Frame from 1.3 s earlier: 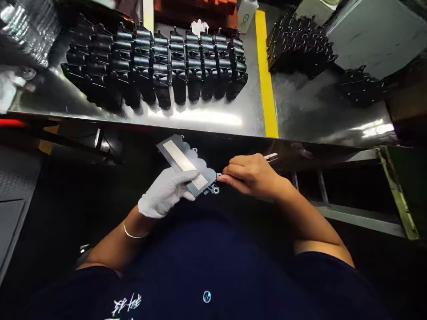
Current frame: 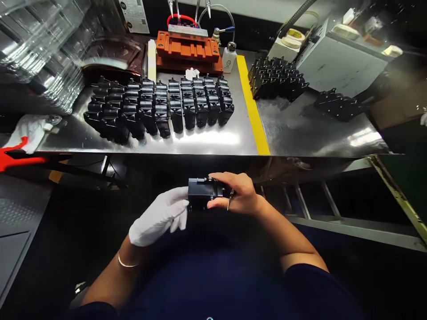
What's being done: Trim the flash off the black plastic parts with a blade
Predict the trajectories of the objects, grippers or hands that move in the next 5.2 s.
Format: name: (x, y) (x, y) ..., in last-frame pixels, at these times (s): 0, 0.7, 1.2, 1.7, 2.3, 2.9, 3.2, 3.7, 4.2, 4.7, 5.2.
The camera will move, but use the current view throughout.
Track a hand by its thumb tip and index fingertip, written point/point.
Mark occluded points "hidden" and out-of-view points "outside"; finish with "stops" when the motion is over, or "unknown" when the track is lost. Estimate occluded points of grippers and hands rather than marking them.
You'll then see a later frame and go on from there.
black plastic part: (204, 193) (199, 222) (197, 213) (198, 212) (199, 215) (198, 214) (200, 218) (199, 217) (199, 216) (200, 212) (201, 210)
metal craft knife: (230, 192) (217, 193) (216, 195) (216, 195) (218, 201) (218, 200) (221, 205) (222, 205) (225, 201) stops
left hand: (193, 196)/(199, 196) (203, 206)/(197, 209) (197, 197)/(191, 204) (199, 197)/(192, 203) (198, 198)/(192, 204) (196, 197)/(190, 203) (199, 200)/(194, 204) (199, 200)/(193, 205) (198, 199)/(193, 205) (197, 193)/(192, 200) (197, 190)/(191, 198)
right hand: (205, 211)/(205, 180) (204, 194)/(203, 196) (209, 197)/(209, 206) (209, 197)/(210, 206) (211, 202)/(215, 213) (214, 202)/(212, 211) (214, 208)/(221, 220) (214, 208)/(218, 218) (206, 235)/(221, 218) (207, 222)/(223, 212) (209, 220)/(220, 209)

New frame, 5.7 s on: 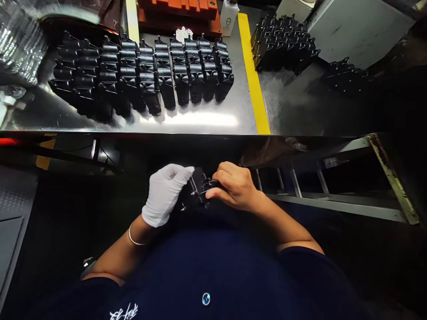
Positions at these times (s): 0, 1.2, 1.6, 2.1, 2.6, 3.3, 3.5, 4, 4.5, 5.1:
black plastic part: (196, 188) (192, 184) (193, 185) (199, 190) (195, 183) (183, 137) (183, 136) (181, 143) (186, 151) (194, 201)
metal craft knife: (224, 180) (229, 173) (227, 180) (230, 187) (228, 182) (233, 142) (234, 148) (232, 158) (235, 161) (226, 172)
left hand: (192, 167)/(187, 176) (189, 157)/(192, 171) (188, 156)/(186, 174) (194, 164)/(188, 173) (188, 160)/(181, 171) (199, 136)/(197, 125) (195, 130)/(196, 121) (191, 144)/(193, 132) (192, 153)/(192, 145) (194, 185)/(194, 187)
right hand: (205, 196)/(216, 187) (211, 172)/(212, 177) (214, 182)/(210, 189) (216, 196)/(224, 207) (203, 206)/(220, 199) (215, 136)/(209, 133) (212, 140)/(208, 141) (210, 150)/(206, 151) (218, 155)/(214, 158) (206, 177)/(200, 179)

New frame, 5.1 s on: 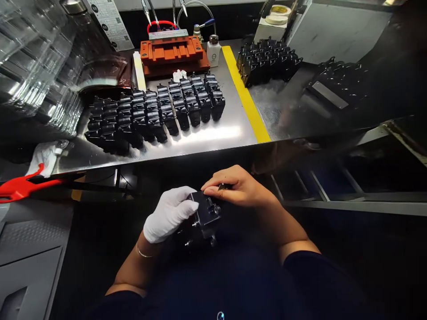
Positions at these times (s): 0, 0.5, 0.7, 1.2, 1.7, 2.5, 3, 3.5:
black plastic part: (203, 218) (206, 208) (204, 204) (210, 175) (210, 169) (231, 98) stops
metal craft knife: (225, 187) (238, 173) (229, 184) (227, 187) (238, 176) (237, 131) (230, 162) (224, 191)
red air blow gun: (20, 188) (20, 188) (20, 188) (20, 188) (20, 188) (20, 188) (10, 188) hidden
left hand: (198, 202)/(200, 204) (200, 193)/(200, 198) (196, 183)/(196, 190) (202, 176)/(201, 172) (198, 163)/(200, 158) (111, 180)/(114, 178) (4, 172)/(20, 175) (177, 199)/(177, 198)
right hand: (208, 194)/(203, 196) (217, 173)/(216, 179) (215, 187)/(209, 185) (211, 191)/(210, 178) (223, 180)/(226, 175) (216, 128)/(215, 132) (214, 147)/(214, 148) (214, 180)/(215, 186)

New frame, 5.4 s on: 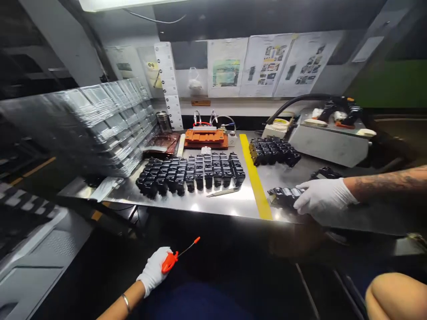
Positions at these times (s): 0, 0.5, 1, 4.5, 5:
red air blow gun: (170, 261) (146, 306) (135, 267) (267, 261) (259, 252)
left hand: (169, 264)/(173, 256) (139, 296)/(145, 284) (131, 258)/(134, 259) (213, 205)/(222, 196) (192, 206)/(195, 207)

